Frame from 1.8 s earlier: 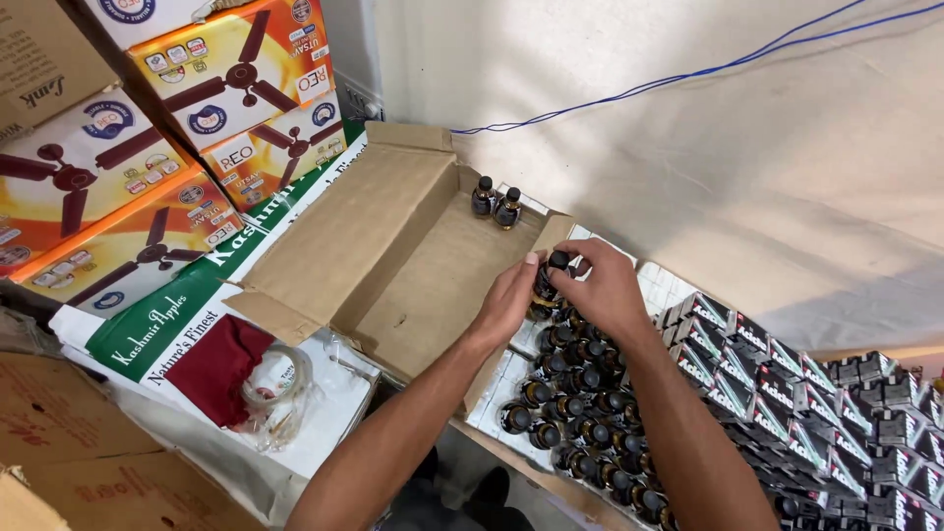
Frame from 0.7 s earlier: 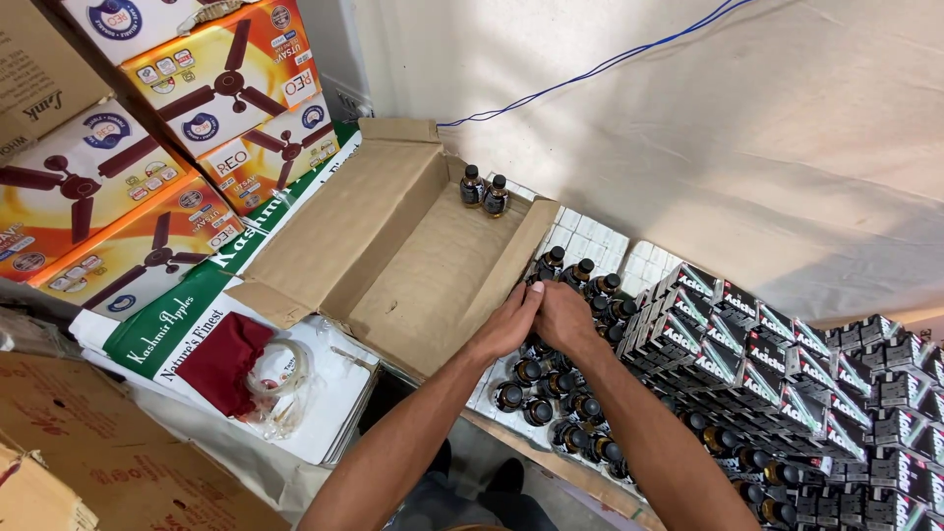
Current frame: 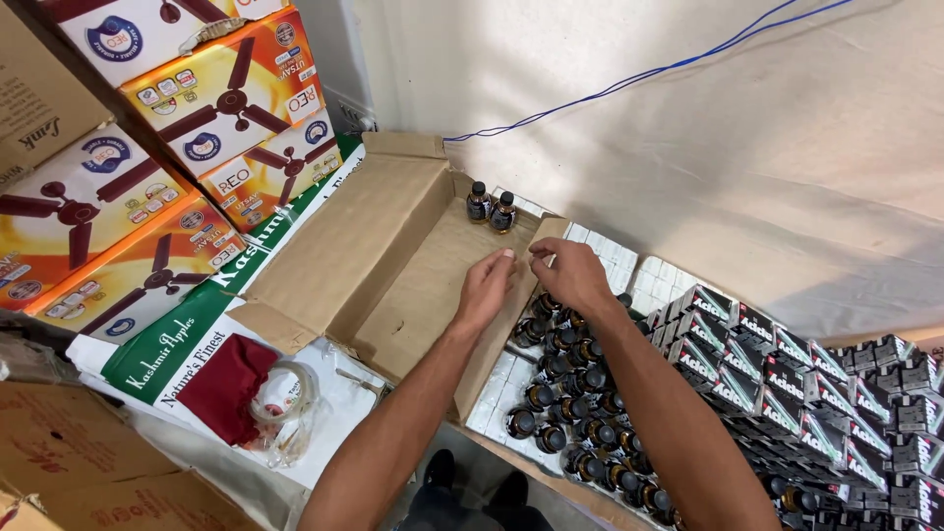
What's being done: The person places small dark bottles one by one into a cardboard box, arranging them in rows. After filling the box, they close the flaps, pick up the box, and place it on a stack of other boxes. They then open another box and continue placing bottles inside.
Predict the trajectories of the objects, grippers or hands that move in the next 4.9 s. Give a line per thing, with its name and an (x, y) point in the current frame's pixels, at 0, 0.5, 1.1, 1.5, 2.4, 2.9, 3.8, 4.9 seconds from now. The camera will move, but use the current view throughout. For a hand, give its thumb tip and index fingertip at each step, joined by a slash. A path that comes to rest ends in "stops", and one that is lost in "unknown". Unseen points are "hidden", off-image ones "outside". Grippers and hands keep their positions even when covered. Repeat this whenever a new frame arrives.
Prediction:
small dark bottle: (503, 214) (503, 214) (501, 219) (505, 225) (529, 345) (530, 359) hidden hidden
left hand: (512, 253)/(512, 249) (474, 195)/(488, 209) (476, 193)/(490, 204) (460, 201)/(480, 201) (527, 300)/(532, 327) (542, 323)/(535, 348) (478, 246)/(492, 257) (419, 167)/(450, 179)
right hand: (530, 259)/(530, 252) (509, 217)/(512, 187) (501, 222)/(501, 206) (509, 223)/(509, 202) (533, 342)/(534, 315) (529, 369)/(535, 358) (506, 257)/(503, 246) (466, 202)/(472, 182)

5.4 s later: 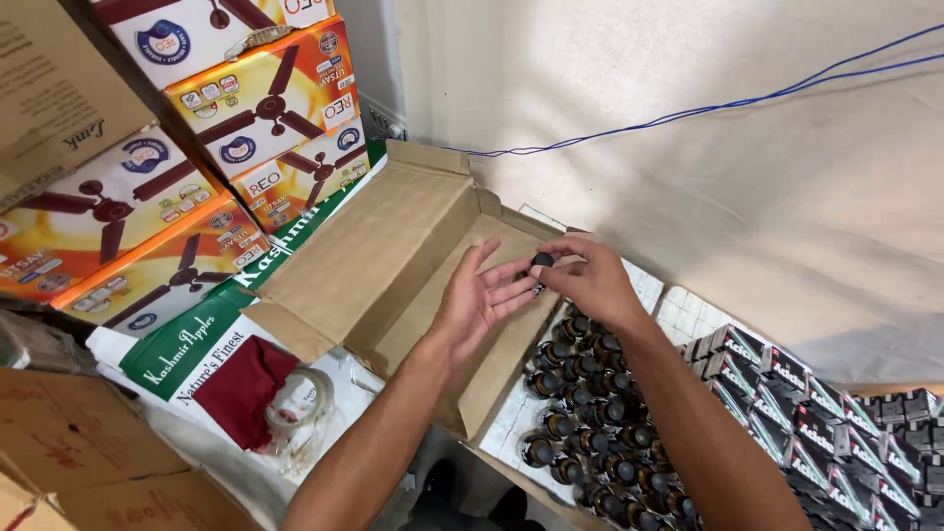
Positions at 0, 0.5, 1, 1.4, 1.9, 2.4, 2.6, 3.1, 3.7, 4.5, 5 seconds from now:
small dark bottle: (538, 271) (562, 397) (543, 414) (533, 413) (536, 413) hidden hidden hidden hidden hidden hidden
Appy Fizz cardboard box: (440, 291) (440, 291) (440, 291) (440, 291) (440, 291) (440, 291) (440, 291) (445, 278) (446, 272) (442, 270) (467, 288)
left hand: (479, 239)/(498, 241) (494, 354)/(506, 342) (498, 388)/(503, 377) (504, 391)/(518, 388) (522, 405)/(530, 389) (432, 363)/(440, 344) (368, 360)/(363, 344) (307, 326)/(281, 339) (330, 320)/(318, 326) (328, 335)/(322, 325) (360, 378)/(341, 343)
right hand: (536, 273)/(540, 250) (567, 398)/(562, 367) (544, 419)/(542, 393) (531, 422)/(527, 398) (535, 412)/(531, 396) (457, 397)/(457, 346) (409, 410)/(401, 362) (355, 360)/(358, 336) (370, 362)/(361, 356) (368, 361)/(361, 357) (534, 282)/(519, 273)

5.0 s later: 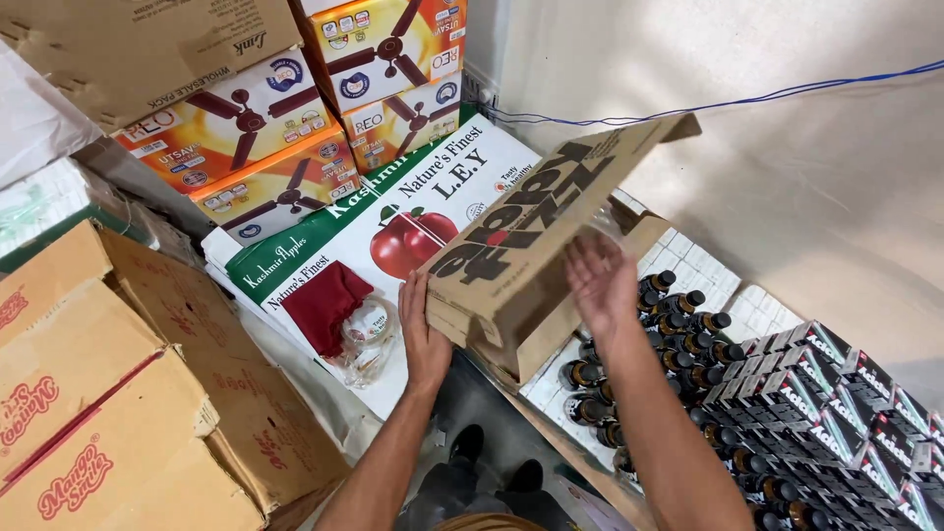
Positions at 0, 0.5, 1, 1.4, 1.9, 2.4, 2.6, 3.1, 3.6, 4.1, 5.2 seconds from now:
Appy Fizz cardboard box: (538, 251) (547, 272) (539, 266) (532, 249) (524, 246) (523, 246) (524, 249) (518, 195) (453, 308) outside hidden
left hand: (435, 305)/(424, 270) (460, 364)/(452, 319) (552, 355)/(480, 342) (538, 343)/(461, 317) (488, 311)/(426, 280) (503, 336)/(472, 283) (500, 335)/(469, 282) (465, 303)/(436, 240) (407, 514)/(328, 435) outside unknown
right hand: (616, 241)/(598, 235) (647, 206)/(686, 183) (626, 221)/(643, 195) (626, 209)/(642, 185) (614, 234)/(629, 208) (627, 277)/(612, 217) (611, 287)/(603, 223) (619, 255)/(626, 181) (612, 349)/(602, 242) outside unknown

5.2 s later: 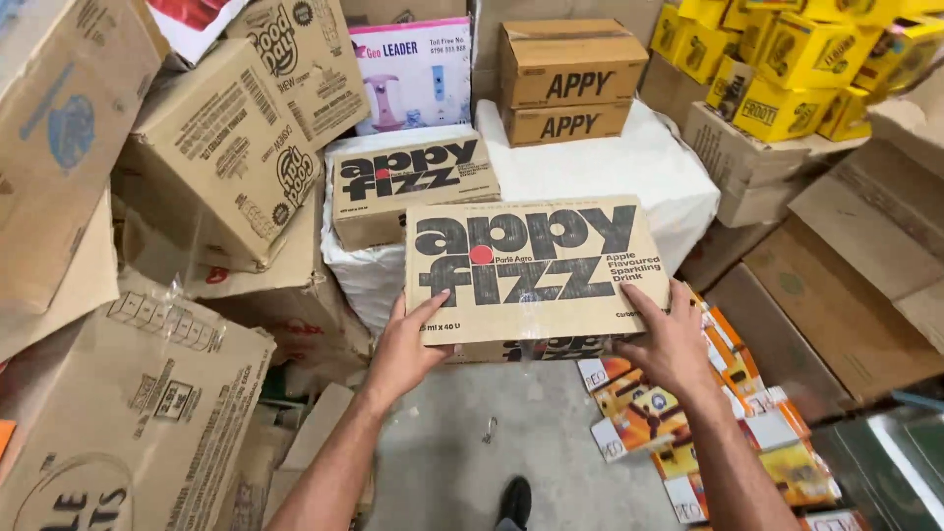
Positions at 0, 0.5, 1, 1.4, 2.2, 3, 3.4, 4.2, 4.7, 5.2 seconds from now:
Appy Fizz cardboard box: (537, 276) (567, 181) (608, 155) (601, 174) (594, 153) stops
left hand: (461, 349)/(448, 289) (509, 221)/(499, 180) (554, 173)/(551, 144) (563, 199)/(554, 166) (563, 175)/(552, 148) (519, 170)/(510, 156) (413, 194)/(400, 173) (363, 182)/(321, 191) (358, 188)/(329, 197) (354, 198)/(337, 196)
right hand: (611, 349)/(627, 283) (629, 224)/(643, 175) (655, 186)/(671, 150) (652, 199)/(660, 165) (645, 170)/(648, 141) (562, 156)/(560, 131) (474, 177)/(480, 155) (447, 154)/(474, 159) stops

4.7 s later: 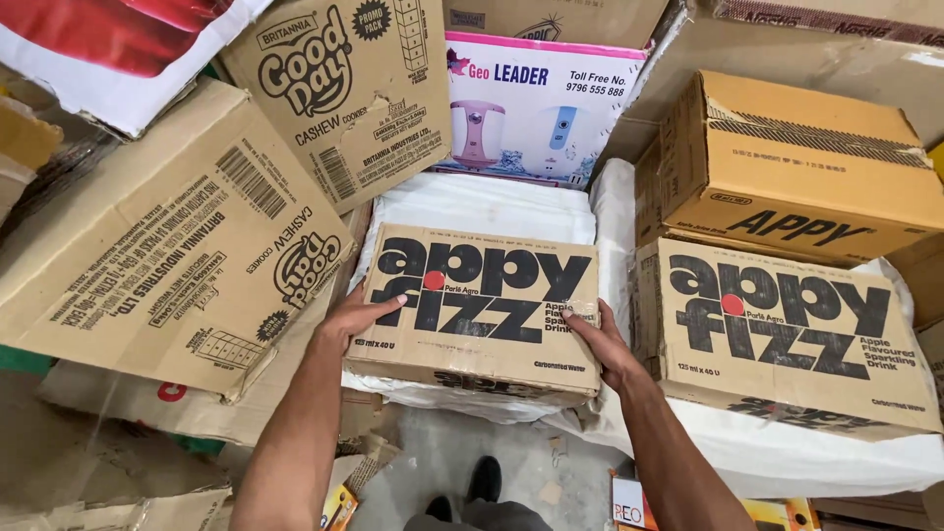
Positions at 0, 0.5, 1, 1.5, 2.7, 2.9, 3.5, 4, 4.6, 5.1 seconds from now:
taped Appy Fizz cardboard box: (476, 313) (476, 322) (470, 362) (473, 436) outside outside hidden hidden hidden hidden
left hand: (404, 306)/(368, 282) (397, 313)/(378, 285) (392, 330)/(377, 290) (402, 379)/(403, 332) outside outside unknown
right hand: (561, 310)/(596, 301) (555, 328)/(595, 316) (544, 405)/(594, 396) (543, 530)/(604, 520) unknown

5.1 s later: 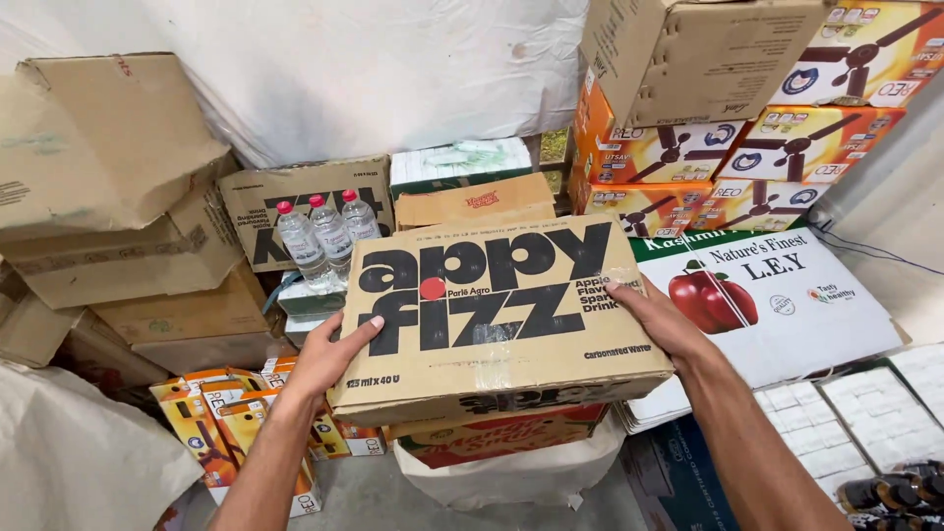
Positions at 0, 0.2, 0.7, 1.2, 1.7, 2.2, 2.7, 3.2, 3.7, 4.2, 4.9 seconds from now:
left hand: (401, 322)/(375, 311) (400, 324)/(375, 315) (387, 338)/(361, 323) (369, 365)/(328, 335) (467, 365)/(469, 339) (490, 339)/(488, 331) (488, 343)/(485, 317) (477, 336)/(478, 309) (463, 335)/(479, 317) (461, 335)/(476, 321) (474, 340)/(483, 320)
right hand: (600, 286)/(613, 271) (600, 284)/(612, 266) (611, 286)/(624, 259) (631, 309)/(642, 270) (519, 357)/(508, 331) (504, 338)/(497, 328) (497, 338)/(498, 328) (497, 334)/(500, 336) (500, 361)/(504, 368) (512, 445)/(520, 457) (505, 417)/(499, 414)

